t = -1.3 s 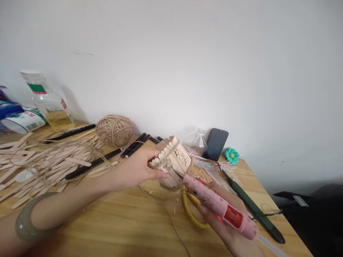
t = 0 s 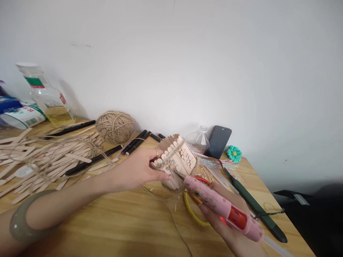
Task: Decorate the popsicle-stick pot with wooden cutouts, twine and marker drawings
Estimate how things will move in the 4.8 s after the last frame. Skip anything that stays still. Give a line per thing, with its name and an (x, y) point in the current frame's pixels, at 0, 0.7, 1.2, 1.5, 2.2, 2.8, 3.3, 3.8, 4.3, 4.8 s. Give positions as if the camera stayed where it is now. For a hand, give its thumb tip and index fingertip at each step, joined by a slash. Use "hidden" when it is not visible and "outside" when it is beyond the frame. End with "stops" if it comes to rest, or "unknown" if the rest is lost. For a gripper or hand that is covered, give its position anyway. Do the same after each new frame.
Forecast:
pink hot glue gun: (223, 208) (328, 214) (294, 199) (283, 199) (285, 201) stops
cut length of twine: (168, 207) (168, 207) (168, 207) (168, 207) (168, 207) (172, 205) (174, 202) (162, 196) stops
left hand: (173, 177)/(173, 170) (172, 177)/(172, 169) (170, 164)/(166, 160) (172, 165)/(166, 159) (170, 166)/(168, 159) (172, 171)/(167, 161) (174, 173)/(174, 164) (175, 172)/(174, 163) (176, 172)/(177, 166) (175, 172)/(177, 166)
right hand: (198, 200)/(191, 193) (277, 200)/(240, 183) (274, 195)/(266, 190) (261, 196)/(259, 192) (241, 238)/(238, 241) (210, 214)/(209, 222) (215, 180)/(211, 171) (187, 172)/(181, 174) (184, 173)/(180, 176) (183, 174)/(179, 176)

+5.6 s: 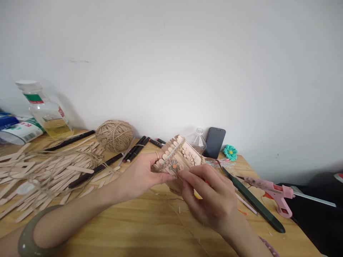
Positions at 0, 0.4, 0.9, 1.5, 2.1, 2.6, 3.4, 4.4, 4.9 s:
popsicle-stick pot: (178, 159) (178, 158) (177, 161) (175, 162) (177, 164) (176, 164) (178, 160) (169, 152) (164, 150)
cut length of twine: (169, 199) (170, 199) (173, 200) (172, 201) (175, 203) (176, 202) (180, 198) (167, 194) (170, 197)
left hand: (178, 177)/(178, 170) (179, 176)/(180, 170) (178, 179)/(178, 169) (176, 179)/(177, 173) (177, 181)/(176, 174) (177, 180)/(178, 173) (178, 175)/(180, 166) (167, 155)/(171, 150) (166, 156)/(163, 153)
right hand: (186, 180)/(178, 176) (189, 178)/(182, 177) (186, 170)/(195, 174) (185, 171)/(192, 180) (186, 173)/(191, 179) (187, 174)/(189, 180) (197, 167)/(201, 170) (185, 173)/(181, 175) (186, 175)/(182, 179)

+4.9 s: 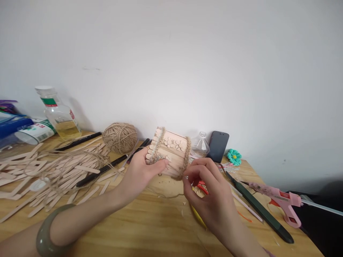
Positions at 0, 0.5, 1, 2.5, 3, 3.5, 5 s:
popsicle-stick pot: (168, 152) (164, 147) (166, 160) (163, 168) (169, 177) (162, 188) (159, 186)
cut length of twine: (175, 196) (174, 188) (171, 198) (167, 223) (172, 218) (171, 219) (163, 215)
left hand: (170, 158)/(167, 155) (165, 150)/(161, 148) (167, 156)/(164, 160) (164, 163)/(163, 164) (174, 176)/(170, 173) (160, 173)/(161, 182) (168, 235)/(166, 228)
right hand: (189, 177)/(185, 181) (194, 176)/(189, 172) (172, 203)/(175, 198) (282, 228)/(282, 235) (235, 224)/(232, 227) (183, 208)/(181, 205) (171, 206)/(163, 211)

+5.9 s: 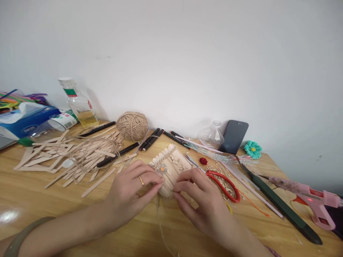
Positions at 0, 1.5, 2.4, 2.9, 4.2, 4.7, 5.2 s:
cut length of twine: (159, 207) (160, 197) (157, 195) (157, 198) (153, 202) (159, 206) (157, 207)
left hand: (158, 180)/(162, 184) (170, 164)/(168, 171) (169, 167)/(170, 172) (165, 173)/(165, 180) (164, 168)/(163, 174) (154, 152)/(150, 154) (165, 185)/(172, 170)

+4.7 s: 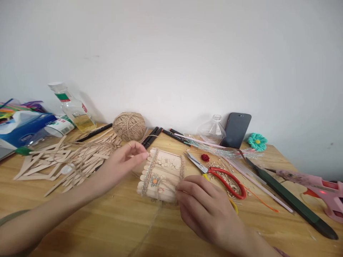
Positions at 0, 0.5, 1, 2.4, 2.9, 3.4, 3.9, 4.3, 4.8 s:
popsicle-stick pot: (162, 176) (166, 169) (169, 168) (190, 163) stops
cut length of twine: (158, 211) (155, 211) (158, 216) (180, 215) (178, 216) stops
left hand: (150, 153)/(147, 155) (163, 187)/(171, 171) (166, 195)/(174, 173) (191, 190)/(186, 163) (192, 191)/(188, 163) (193, 189)/(187, 161) (196, 189)/(188, 156) (195, 183)/(187, 158) (193, 186)/(187, 158)
right hand: (181, 198)/(176, 200) (181, 197)/(178, 198) (179, 197)/(172, 192) (196, 177)/(214, 154) (193, 178)/(211, 150) (194, 180)/(209, 147) (196, 178)/(210, 148) (195, 181)/(207, 144) (192, 180)/(205, 147)

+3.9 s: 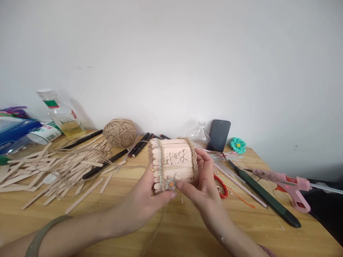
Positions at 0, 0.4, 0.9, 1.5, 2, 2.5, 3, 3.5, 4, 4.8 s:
popsicle-stick pot: (174, 164) (172, 162) (172, 164) (170, 163) (169, 164) (170, 165) (170, 165) (169, 162) (169, 173) (166, 180)
cut length of twine: (163, 213) (162, 212) (161, 212) (160, 214) (160, 214) (161, 214) (160, 214) (162, 211) (161, 216) (156, 223)
left hand: (178, 187)/(173, 158) (177, 182)/(173, 160) (176, 185)/(173, 160) (175, 185)/(168, 153) (173, 184)/(171, 158) (173, 184)/(172, 161) (174, 183)/(170, 153) (169, 179)/(169, 157) (162, 188)/(172, 154) (161, 193)/(178, 164)
right hand: (178, 177)/(191, 151) (177, 180)/(189, 147) (175, 179)/(187, 150) (176, 175)/(186, 147) (177, 180)/(187, 151) (183, 186)/(186, 151) (177, 178)/(187, 151) (192, 181)/(187, 154) (173, 193)/(177, 170) (168, 200)/(165, 205)

